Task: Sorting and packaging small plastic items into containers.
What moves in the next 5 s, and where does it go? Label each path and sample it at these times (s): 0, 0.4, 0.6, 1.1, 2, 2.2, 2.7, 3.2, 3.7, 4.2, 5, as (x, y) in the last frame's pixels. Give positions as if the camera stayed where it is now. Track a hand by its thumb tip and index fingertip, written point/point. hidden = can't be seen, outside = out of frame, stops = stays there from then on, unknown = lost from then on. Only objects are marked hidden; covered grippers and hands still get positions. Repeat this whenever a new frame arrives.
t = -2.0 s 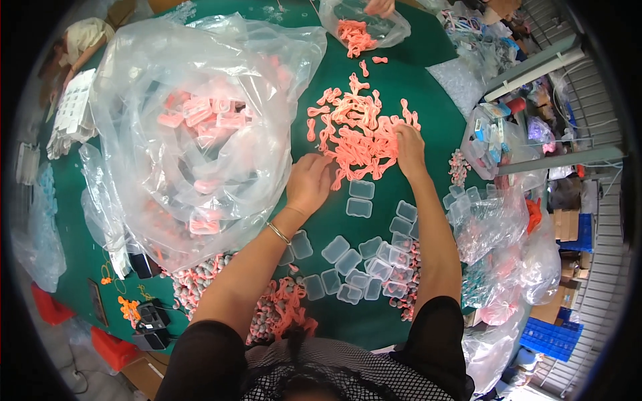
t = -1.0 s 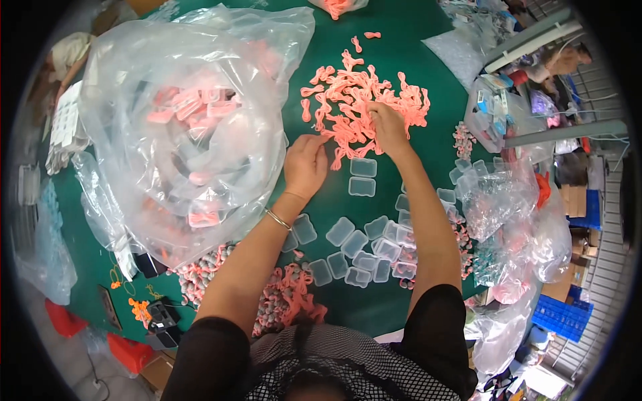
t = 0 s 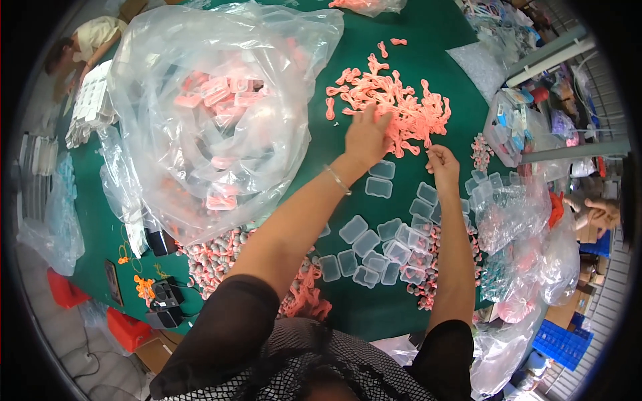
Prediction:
large clear bag of packed cases: (213, 118) (213, 118) (215, 122) (195, 111) (201, 110) stops
clear bag with a few small parts: hidden hidden hidden hidden (383, 362) (383, 362) (378, 348) (383, 353) (385, 352) (390, 347) (390, 347)
clear bag of pink and gray earplugs: (512, 211) (512, 211) (512, 211) (512, 211) (512, 211) (512, 211) (512, 211) (512, 211) (512, 211) (512, 219) (518, 244)
left hand: (388, 141)/(391, 114) (396, 141)/(408, 115) (344, 153)/(356, 127) (251, 144)/(259, 132) (319, 315)/(326, 305) (327, 328)/(335, 322) (337, 336)/(346, 330) (362, 356)/(366, 353) (363, 348)/(367, 346) (371, 341)/(377, 338) (490, 257)/(489, 255)
right hand: (430, 153)/(429, 149) (432, 152)/(431, 148) (429, 149)/(427, 145) (424, 145)/(424, 141) (323, 305)/(325, 299) (333, 330)/(334, 325) (388, 359)/(399, 356) (353, 360)/(356, 359) (399, 360)/(405, 351) (492, 247)/(503, 229) (493, 274)/(497, 270)

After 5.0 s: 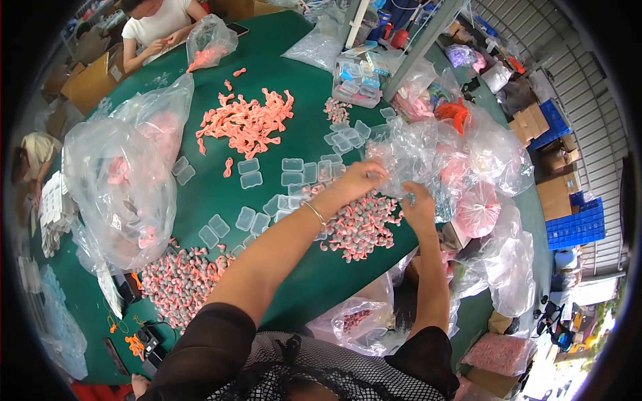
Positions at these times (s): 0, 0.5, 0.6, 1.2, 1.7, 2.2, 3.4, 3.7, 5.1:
clear bag of pink and gray earplugs: (409, 155) (411, 161) (410, 163) (422, 163) (411, 166) (408, 164) (405, 168) (404, 170) (389, 189)
left hand: (384, 181)/(384, 180) (381, 210)/(385, 208) (379, 199)/(383, 197) (400, 164)/(402, 164) (396, 202)/(402, 198) (383, 219)/(388, 213) (360, 221)/(367, 214) (355, 219)/(360, 215) (356, 276)/(363, 274)
right hand: (407, 196)/(406, 189) (407, 175)/(407, 174) (411, 182)/(411, 174) (404, 182)/(403, 175) (376, 152)/(381, 145) (381, 153)/(389, 148) (394, 147)/(396, 145) (399, 156)/(399, 147) (387, 221)/(385, 217)

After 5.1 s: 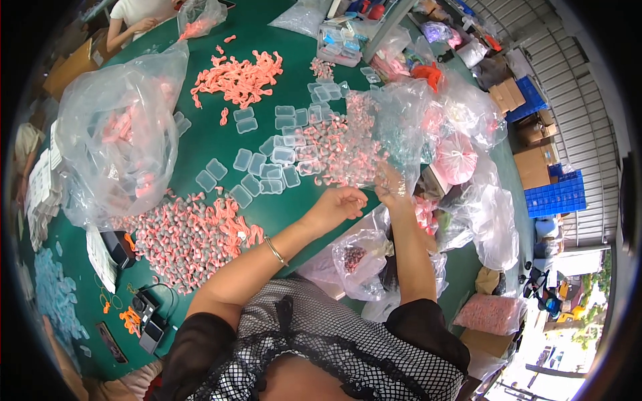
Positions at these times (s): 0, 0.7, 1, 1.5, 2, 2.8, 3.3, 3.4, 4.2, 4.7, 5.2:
handful of pink and gray earplugs: (391, 185) (343, 212) (312, 195) (276, 171) (254, 148) (221, 131) (218, 126) stops
left hand: (360, 201)/(365, 201) (317, 192)/(323, 187) (288, 181)/(291, 175) (252, 162)/(255, 155) (227, 152)/(228, 148) (214, 149)/(214, 145) (216, 139)/(217, 135) (218, 138)/(219, 135) (241, 131)/(238, 130) (249, 124)/(250, 125) (245, 128)/(244, 127)
right hand: (380, 165)/(377, 163) (337, 198)/(327, 195) (305, 180)/(293, 178) (269, 156)/(259, 154) (242, 135)/(237, 136) (219, 131)/(216, 123) (221, 127)/(219, 116) (229, 123)/(226, 116) (274, 123)/(274, 119) (273, 117)/(273, 115) (269, 118)/(269, 115)

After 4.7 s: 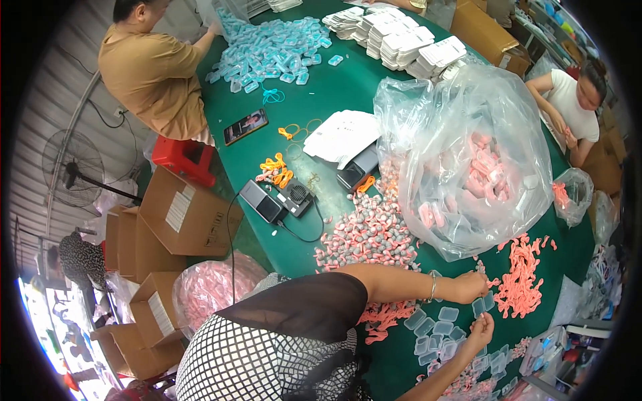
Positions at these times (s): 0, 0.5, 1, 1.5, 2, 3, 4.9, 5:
orange cord bundle: hidden hidden hidden hidden hidden (495, 300) (475, 309) (475, 309)
left hand: (477, 296)/(476, 297) (474, 297)/(476, 295) (473, 302)/(475, 301) (475, 310)/(474, 308) (473, 310)/(478, 305) (464, 308)/(479, 301) stops
right hand: (482, 316)/(483, 313) (481, 313)/(484, 311) (477, 311)/(480, 310) (478, 315)/(481, 312) (480, 317)/(483, 311) (493, 305)/(497, 301) (479, 314)/(481, 310) (478, 314)/(481, 310)

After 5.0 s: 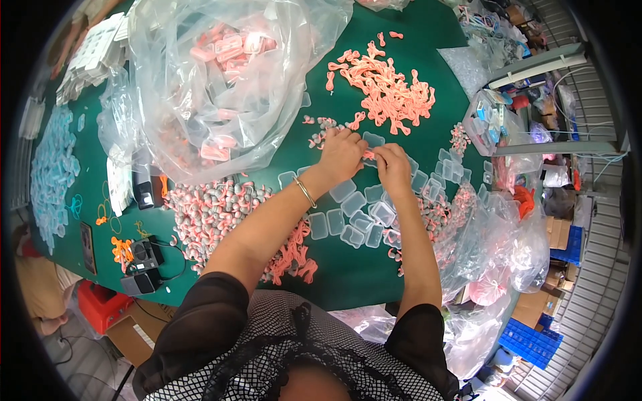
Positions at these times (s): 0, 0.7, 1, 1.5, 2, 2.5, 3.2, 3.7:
small clear hinged case: (372, 149) (375, 152) (374, 157) (360, 164) (226, 45) hidden hidden hidden
small clear hinged case: (305, 97) (305, 97) (305, 97) (304, 97) (303, 96) (303, 95) (384, 152) (388, 151)
left hand: (359, 166)/(364, 148) (364, 161)/(372, 133) (367, 158)/(368, 149) (351, 164)/(344, 153) (248, 68)/(247, 54) (297, 133)/(308, 119) (330, 119)/(334, 110) (345, 148)/(348, 146)
right hand: (378, 156)/(376, 151) (384, 148)/(388, 139) (375, 165)/(378, 152) (360, 170)/(361, 152) (381, 156)/(380, 148) (312, 109)/(309, 98) (382, 169)/(384, 166) (375, 151)/(375, 149)

